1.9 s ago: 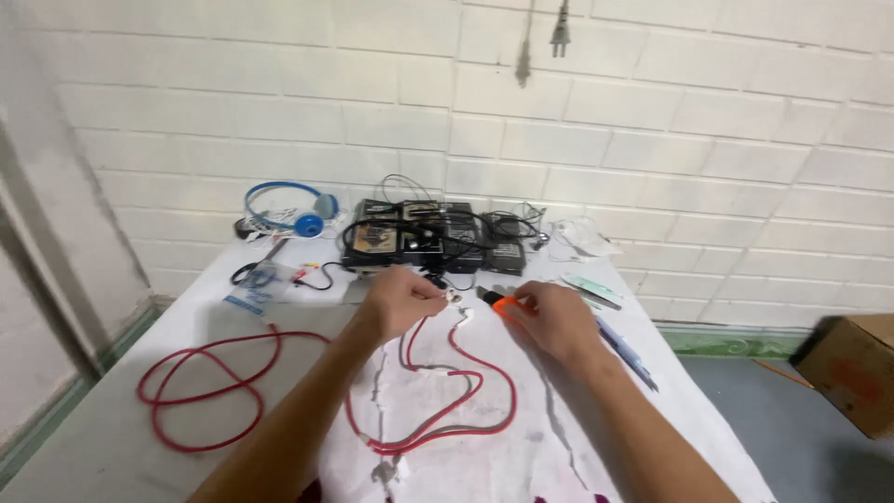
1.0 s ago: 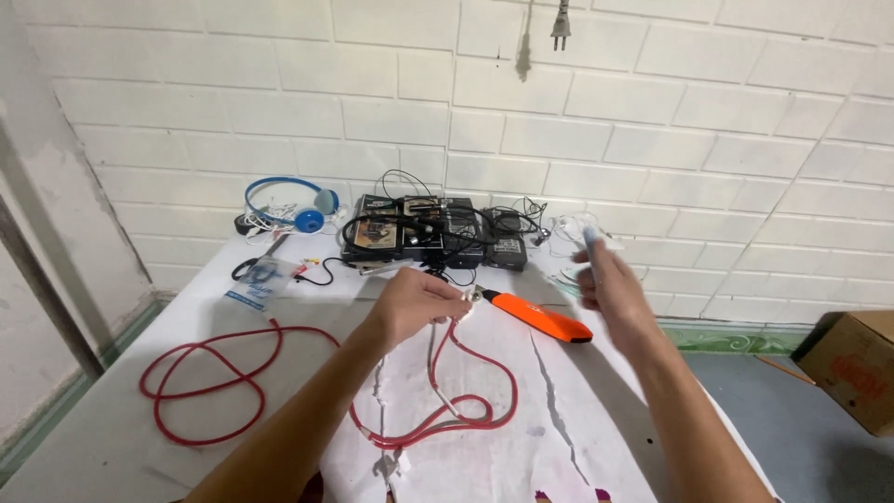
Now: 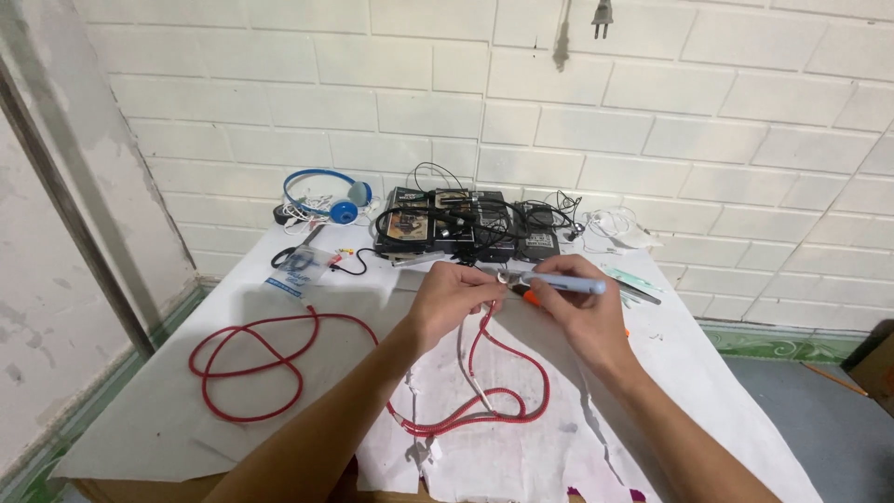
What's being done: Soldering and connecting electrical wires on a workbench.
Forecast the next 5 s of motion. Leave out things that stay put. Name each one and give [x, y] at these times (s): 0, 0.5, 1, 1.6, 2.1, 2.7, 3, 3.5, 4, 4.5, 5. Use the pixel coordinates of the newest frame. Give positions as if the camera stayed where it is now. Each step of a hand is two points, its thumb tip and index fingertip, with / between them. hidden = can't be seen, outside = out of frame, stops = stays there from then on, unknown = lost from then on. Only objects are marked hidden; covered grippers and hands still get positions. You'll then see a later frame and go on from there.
left hand: [507, 294]/[507, 294] [495, 274]/[497, 274] [502, 283]/[501, 279] [497, 294]/[499, 282] [496, 285]/[496, 275] [500, 284]/[496, 277] [499, 287]/[500, 283] [506, 296]/[506, 299] [509, 294]/[508, 297] [506, 297]/[507, 294] [505, 296]/[506, 289]
right hand: [534, 285]/[535, 272] [530, 289]/[527, 269] [534, 295]/[523, 280] [534, 283]/[521, 275] [540, 274]/[543, 265] [537, 282]/[536, 270] [536, 282]/[538, 271] [538, 281]/[544, 273] [538, 280]/[544, 275] [545, 277]/[548, 275] [554, 275]/[553, 277]

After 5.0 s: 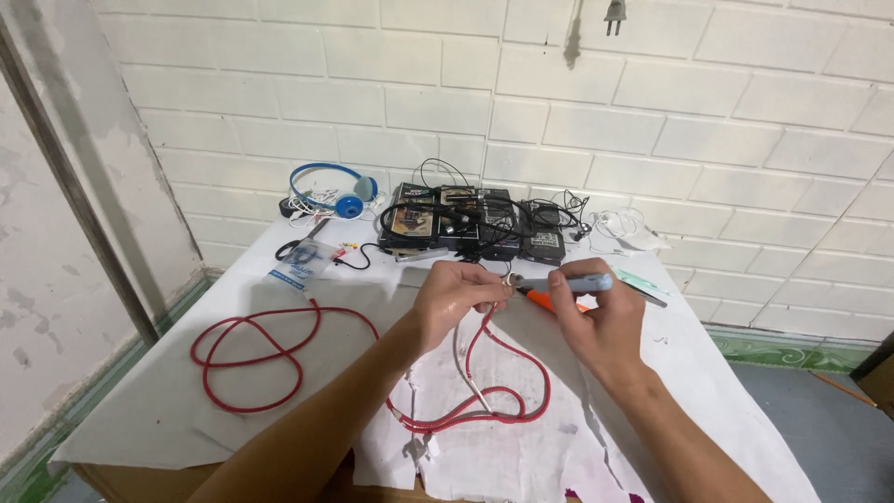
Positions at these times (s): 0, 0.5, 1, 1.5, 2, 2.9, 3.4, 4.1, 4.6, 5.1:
right hand: [559, 274]/[558, 277] [560, 275]/[560, 275] [559, 276]/[559, 279] [562, 275]/[565, 279] [547, 284]/[552, 284] [561, 281]/[561, 282] [556, 280]/[557, 283] [568, 274]/[567, 282] [544, 288]/[549, 285] [549, 284]/[549, 280]

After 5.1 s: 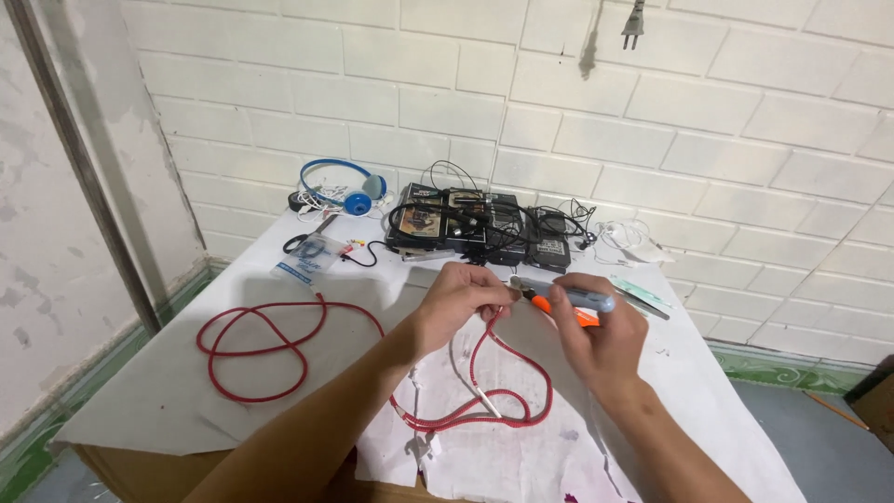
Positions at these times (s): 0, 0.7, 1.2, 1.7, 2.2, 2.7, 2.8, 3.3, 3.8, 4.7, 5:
light blue pen-shaped craft knife: [570, 295] [579, 297] [588, 296] [561, 309] [543, 313] [538, 313] [536, 314] [546, 316] [535, 320] [536, 321] [543, 317]
left hand: [515, 297]/[513, 301] [517, 298]/[512, 302] [514, 294]/[510, 290] [478, 349]/[481, 340] [480, 336]/[483, 330] [476, 339]/[480, 332] [478, 343]/[481, 334] [482, 337]/[488, 331] [480, 338]/[485, 333] stops
right hand: [560, 290]/[560, 286] [566, 284]/[568, 289] [576, 284]/[577, 291] [546, 307]/[553, 313] [525, 313]/[529, 317] [525, 314]/[528, 315] [524, 316]/[528, 317] [528, 315]/[531, 317] [517, 321]/[522, 319] [520, 320]/[522, 320] [527, 319]/[530, 319]

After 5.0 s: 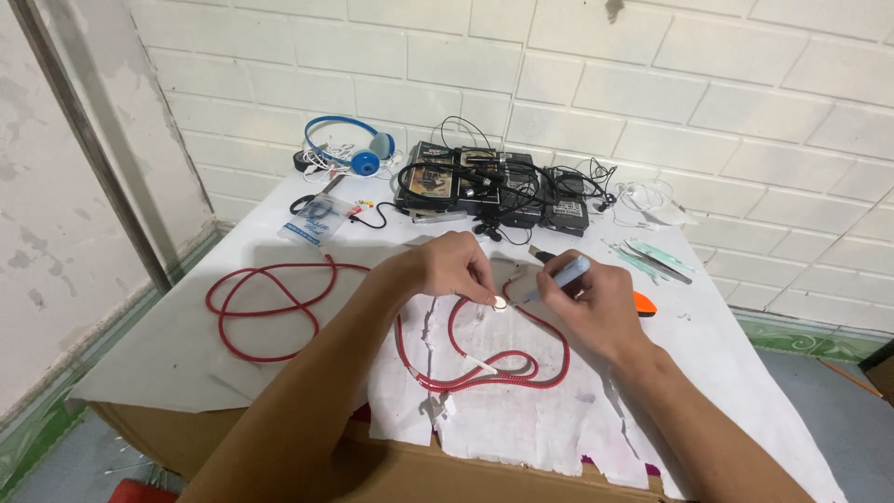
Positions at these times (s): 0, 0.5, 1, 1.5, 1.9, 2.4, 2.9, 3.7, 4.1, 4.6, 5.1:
light blue pen-shaped craft knife: [559, 278] [553, 282] [553, 281] [556, 278] [552, 278] [544, 283] stops
right hand: [542, 280]/[546, 281] [533, 279]/[536, 282] [531, 284]/[534, 284] [540, 275]/[542, 278] [533, 278]/[536, 277] [530, 284]/[529, 279] [532, 288]/[533, 280] [520, 287]/[526, 282] stops

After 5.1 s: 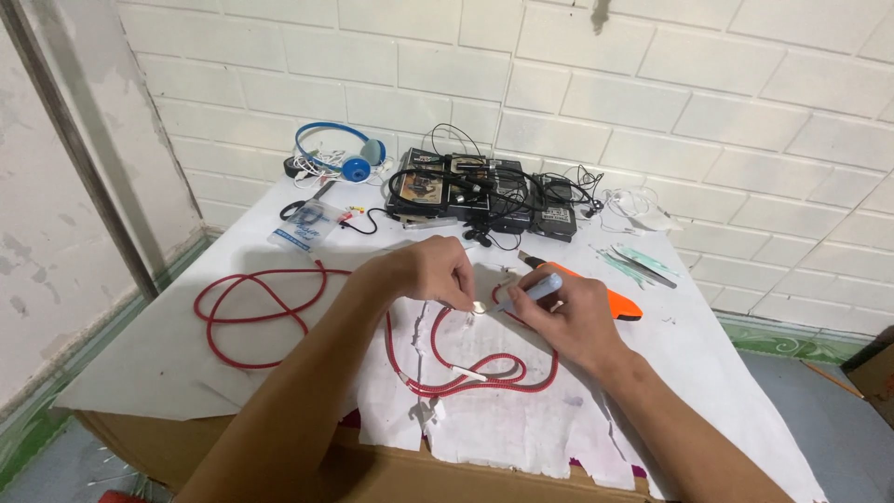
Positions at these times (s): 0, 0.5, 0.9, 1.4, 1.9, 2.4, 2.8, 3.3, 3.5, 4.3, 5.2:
light blue pen-shaped craft knife: [535, 292] [534, 292] [526, 296] [530, 296] [524, 296] [531, 290] [532, 288] [541, 288] [578, 272] [590, 273] [585, 332]
left hand: [471, 310]/[478, 304] [472, 309]/[475, 305] [471, 306]/[476, 304] [466, 300]/[477, 295] [461, 302]/[480, 291] [467, 308]/[476, 290] [469, 305]/[480, 288] [475, 304]/[489, 286] [492, 281]/[505, 260] [495, 257]/[506, 238] [495, 245]/[502, 221]
right hand: [511, 292]/[519, 290] [510, 291]/[515, 290] [504, 301]/[511, 294] [508, 299]/[510, 290] [505, 300]/[512, 292] [507, 292]/[514, 284] [510, 287]/[517, 280] [515, 286]/[524, 283] [552, 263]/[556, 264] [570, 263]/[573, 266] [543, 287]/[580, 322]

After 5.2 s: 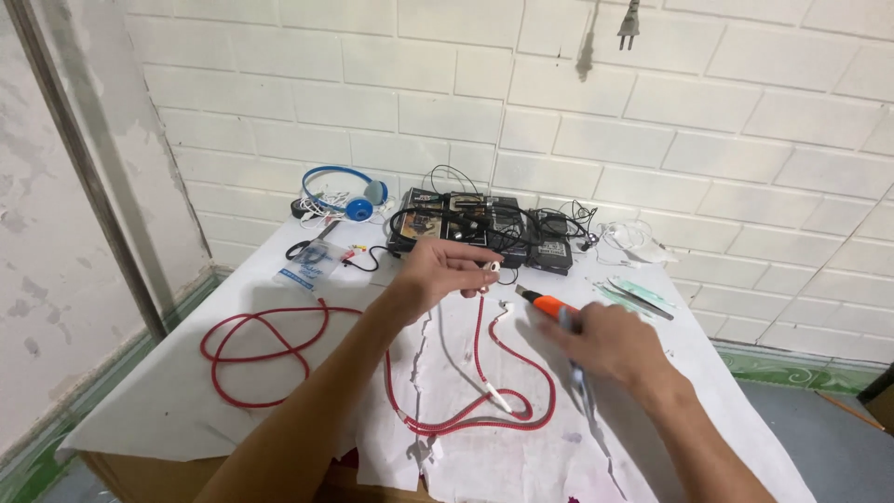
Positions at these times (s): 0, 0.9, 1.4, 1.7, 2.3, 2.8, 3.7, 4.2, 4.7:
red-corded earphones with white earbuds: [425, 429] [426, 432] [424, 430] [423, 431] [425, 429] [426, 429] [428, 430] [422, 429] [434, 454]
light blue pen-shaped craft knife: [578, 366] [551, 376] stops
left hand: [490, 282]/[497, 258] [520, 290]/[528, 257] [529, 279]/[530, 266] [529, 279]/[530, 265] [529, 279]/[531, 267] [530, 275]/[533, 279] [509, 260]/[510, 257] unknown
right hand: [538, 322]/[577, 356] [535, 288]/[531, 271] [537, 284]/[543, 264] [538, 283]/[544, 264] [545, 279]/[544, 261] [539, 284]/[536, 268] [540, 276]/[537, 277] [548, 275]/[547, 268] [553, 323]/[553, 290]

